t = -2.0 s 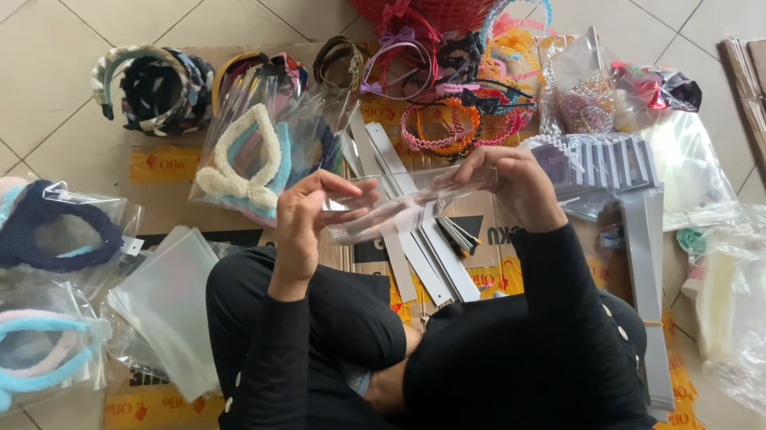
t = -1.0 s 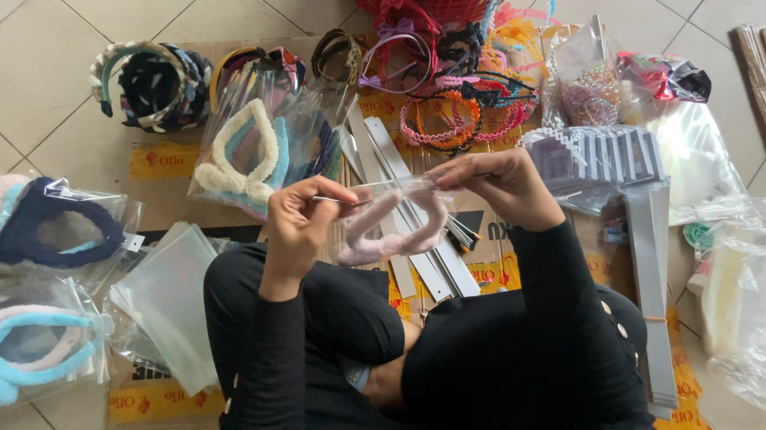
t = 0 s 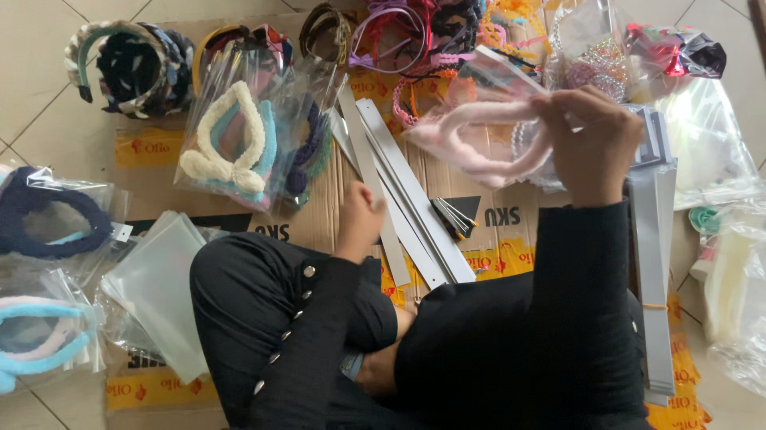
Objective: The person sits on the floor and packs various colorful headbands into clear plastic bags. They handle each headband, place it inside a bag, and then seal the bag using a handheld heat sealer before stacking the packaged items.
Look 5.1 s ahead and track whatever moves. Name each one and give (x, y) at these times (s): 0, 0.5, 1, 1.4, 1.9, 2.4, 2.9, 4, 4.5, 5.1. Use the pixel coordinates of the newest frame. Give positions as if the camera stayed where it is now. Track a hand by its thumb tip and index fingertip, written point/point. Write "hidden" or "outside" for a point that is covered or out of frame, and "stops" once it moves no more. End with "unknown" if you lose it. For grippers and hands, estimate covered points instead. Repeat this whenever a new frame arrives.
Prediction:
pale pink fuzzy headband in clear bag: (488, 141) (510, 147) (518, 158) (512, 170) (468, 205) (469, 207) (464, 212) (395, 220) (434, 224) (456, 227)
long white cardboard strip: (373, 185) (376, 189) (359, 165) (407, 146) (499, 126) (520, 122) (500, 124) (374, 101) (478, 103) (499, 113)
small metal stapler with orange tip: (454, 217) (454, 217) (454, 217) hidden hidden hidden hidden (453, 203) (476, 140) (459, 156)
left hand: (382, 200)/(371, 199) (398, 216)/(364, 197) (368, 217)/(346, 198) (379, 185)/(373, 163) (441, 166)/(446, 147) (450, 173)/(460, 145) (441, 162)/(455, 147) (370, 172)/(361, 167) (420, 178)/(417, 173) (432, 177)/(431, 168)
right hand: (539, 95)/(540, 98) (572, 91)/(569, 105) (564, 103)/(564, 117) (575, 107)/(566, 110) (485, 136)/(482, 146) (467, 135)/(471, 137) (461, 149)/(476, 100) (435, 202)/(447, 201) (456, 168)/(459, 137) (443, 183)/(457, 165)

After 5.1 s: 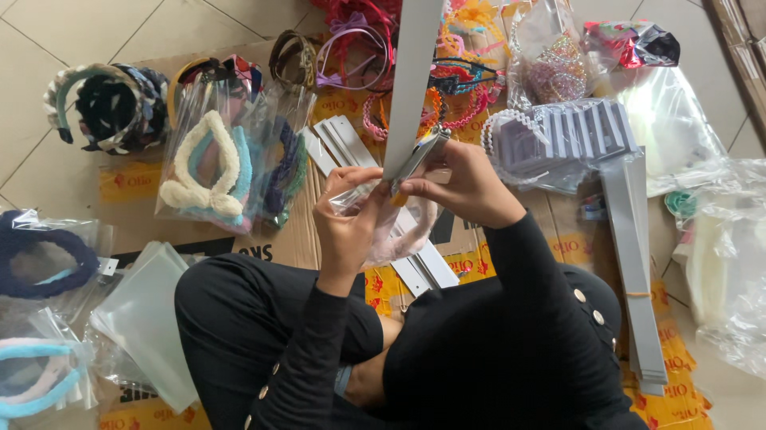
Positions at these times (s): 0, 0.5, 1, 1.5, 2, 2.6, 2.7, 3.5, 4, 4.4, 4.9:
pale pink fuzzy headband in clear bag: (395, 229) (395, 237) (383, 225) (371, 217) (374, 263) stops
long white cardboard strip: (405, 119) (398, 129) (367, 141) (358, 165) (350, 162) stops
small metal stapler with orange tip: (418, 162) (415, 167) (450, 150) (444, 181) (442, 182) (436, 188) (438, 195) stops
cream fuzzy headband in clear bag: (206, 167) (206, 167) (206, 167) (206, 167) (205, 164) (226, 167) (224, 165) (353, 211) (366, 226) (361, 226) (352, 222)
left hand: (389, 185)/(387, 176) (408, 203)/(389, 187) (368, 185)/(337, 166) (425, 262)/(394, 208) (208, 174)/(166, 161) (195, 186)/(185, 194) (195, 179)/(186, 188) (338, 173)/(335, 165) (357, 195)/(344, 181) (348, 187)/(339, 183) (300, 179)/(316, 176)
right hand: (402, 189)/(416, 171) (399, 193)/(412, 183) (441, 170)/(459, 157) (435, 200)/(465, 195) (443, 195)/(465, 199) (430, 179)/(444, 166) (410, 174)/(422, 162) (371, 175)/(370, 171) (380, 168)/(382, 162) (397, 157)/(380, 148) (412, 160)/(388, 162)

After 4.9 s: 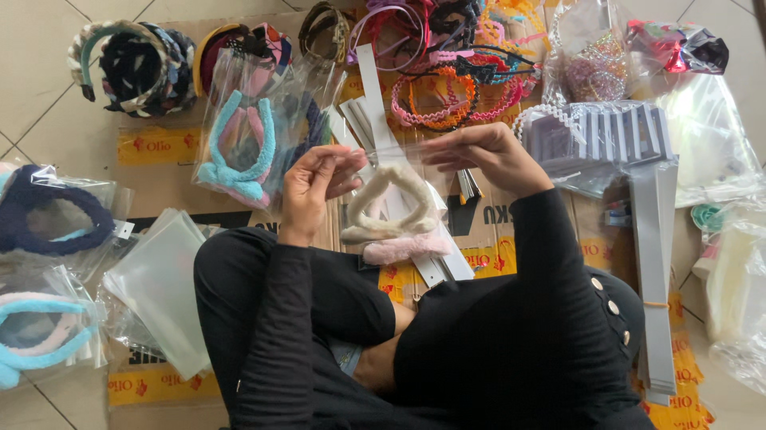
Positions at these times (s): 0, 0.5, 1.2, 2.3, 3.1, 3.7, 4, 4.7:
pale pink fuzzy headband in clear bag: (407, 247) (407, 247) (407, 247) (407, 247) (407, 247) (419, 271) (425, 277) (416, 280)
long white cardboard strip: (385, 143) (385, 143) (385, 143) (385, 143) (385, 143) (409, 143) (409, 145) (390, 144)
small metal stapler with orange tip: (467, 186) (467, 186) (467, 186) (467, 186) (487, 112) (435, 145) (428, 155) (439, 128)
cream fuzzy headband in clear bag: (391, 203) (395, 205) (397, 203) (404, 201) (408, 216) (418, 228) (423, 230) (412, 227)
left hand: (332, 155)/(348, 154) (363, 170)/(350, 177) (347, 177)/(356, 181) (384, 148)/(376, 145) (390, 174)/(385, 168) (409, 177)/(403, 168) (409, 177)/(402, 165) (398, 183)/(384, 159)
right hand: (449, 146)/(425, 146) (435, 165)/(421, 152) (438, 156)/(421, 160) (471, 151)/(476, 149) (482, 113)/(476, 117) (422, 163)/(430, 146) (415, 176)/(434, 162) (423, 140)/(435, 127)

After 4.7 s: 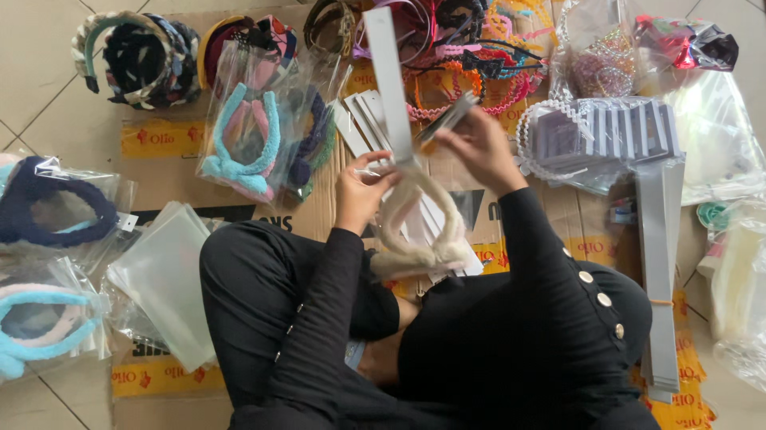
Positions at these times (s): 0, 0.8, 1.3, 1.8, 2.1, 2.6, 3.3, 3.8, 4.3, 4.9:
pale pink fuzzy headband in clear bag: (421, 275) (421, 256) stops
small metal stapler with orange tip: (446, 123) (469, 176) (470, 186) stops
navy fuzzy headband in clear bag: (309, 134) (294, 122) (304, 90) (392, 187) (404, 193) (415, 197) (418, 219) (423, 227) (418, 211) (416, 226)
left hand: (404, 178)/(390, 154) (311, 157)/(296, 127) (287, 117)/(280, 104) (361, 176)/(352, 148) (346, 152)/(349, 143) (369, 179)/(366, 174) (353, 164)/(359, 152) (338, 168)/(355, 156) (323, 169)/(353, 185) (360, 173)/(356, 168)
right hand: (429, 136)/(441, 122) (461, 190)/(483, 177) (449, 139)/(462, 125) (434, 147)/(434, 141) (442, 138)/(442, 138) (455, 129)/(456, 113) (477, 134)/(465, 116) (480, 143)/(459, 141) (499, 152)/(463, 150) (465, 170)/(454, 159)

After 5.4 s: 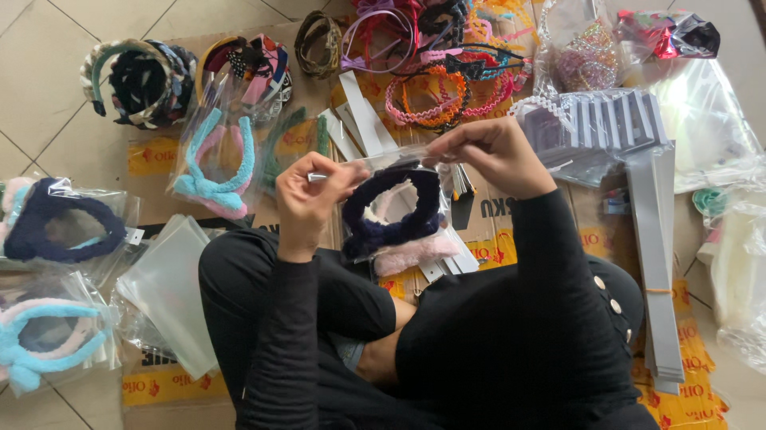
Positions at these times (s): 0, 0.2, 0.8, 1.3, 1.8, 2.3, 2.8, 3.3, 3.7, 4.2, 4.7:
pale pink fuzzy headband in clear bag: (414, 253) (414, 253) (414, 253) (414, 253) (414, 253) (422, 274) hidden hidden hidden (429, 273) (429, 273)
long white cardboard strip: (375, 137) (375, 137) (375, 137) (375, 137) (375, 137) (391, 116) (406, 120) (394, 127) (389, 128) stops
small metal stapler with orange tip: (460, 183) (460, 183) (460, 183) (460, 183) (465, 154) (455, 98) (426, 144) (416, 147) (414, 143) (469, 160) (466, 177)
cream fuzzy headband in clear bag: (393, 209) (393, 209) (393, 209) (393, 209) (393, 209) (420, 243) (431, 259) (426, 267) (424, 269) (416, 252) (416, 252)
navy fuzzy headband in clear bag: (390, 211) (391, 214) (400, 202) (396, 186) (397, 192) (419, 205) (430, 219) (422, 226) (417, 222) (405, 202) (405, 202)
left hand: (353, 170)/(353, 176) (376, 171)/(357, 178) (386, 158)/(378, 151) (370, 143)/(361, 142) (377, 154)/(367, 152) (395, 155)/(390, 157) (412, 166)/(404, 159) (418, 179)/(395, 163) (412, 186)/(393, 163) (327, 184)/(305, 157) (337, 167)/(321, 157)
right hand: (447, 147)/(427, 152) (423, 162)/(413, 143) (415, 137)/(414, 123) (455, 181)/(488, 165) (458, 162)/(478, 177) (439, 125)/(447, 111) (416, 168)/(430, 152) (407, 171)/(415, 160) (405, 167)/(413, 150) (460, 173)/(479, 166) (462, 188)/(485, 175)

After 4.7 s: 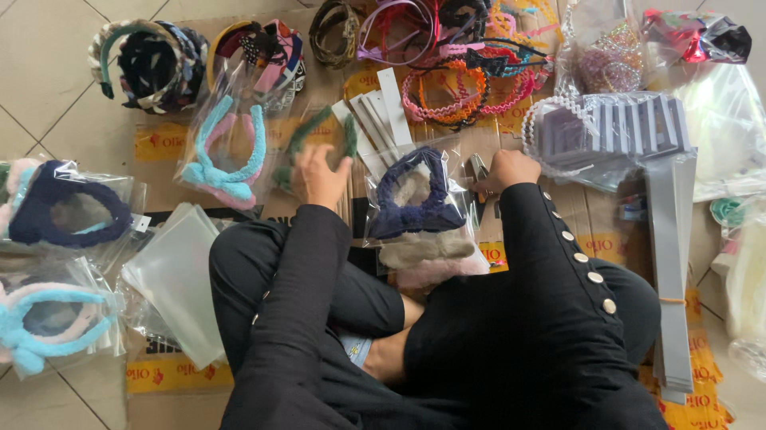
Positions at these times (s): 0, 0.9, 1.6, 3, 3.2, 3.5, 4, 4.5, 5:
light blue fuzzy headband in clear bag: (226, 149) (377, 142) (434, 205) (439, 209) (440, 210) (442, 210) (437, 208) (434, 207) (417, 161)
left hand: (348, 160)/(332, 149) (322, 132)/(309, 136) (398, 162)/(387, 149) (392, 160)/(376, 162) (391, 159)/(370, 144) (392, 165)/(388, 162) (400, 163)/(385, 167) (420, 165)/(410, 152) (384, 104)/(375, 104)
right hand: (474, 187)/(498, 174) (450, 123)/(453, 85) (438, 144)/(430, 141) (471, 156)/(460, 146) (471, 158)/(459, 136) (475, 158)/(460, 149) (462, 162)/(448, 150) (446, 156)/(443, 147) (495, 136)/(501, 124)

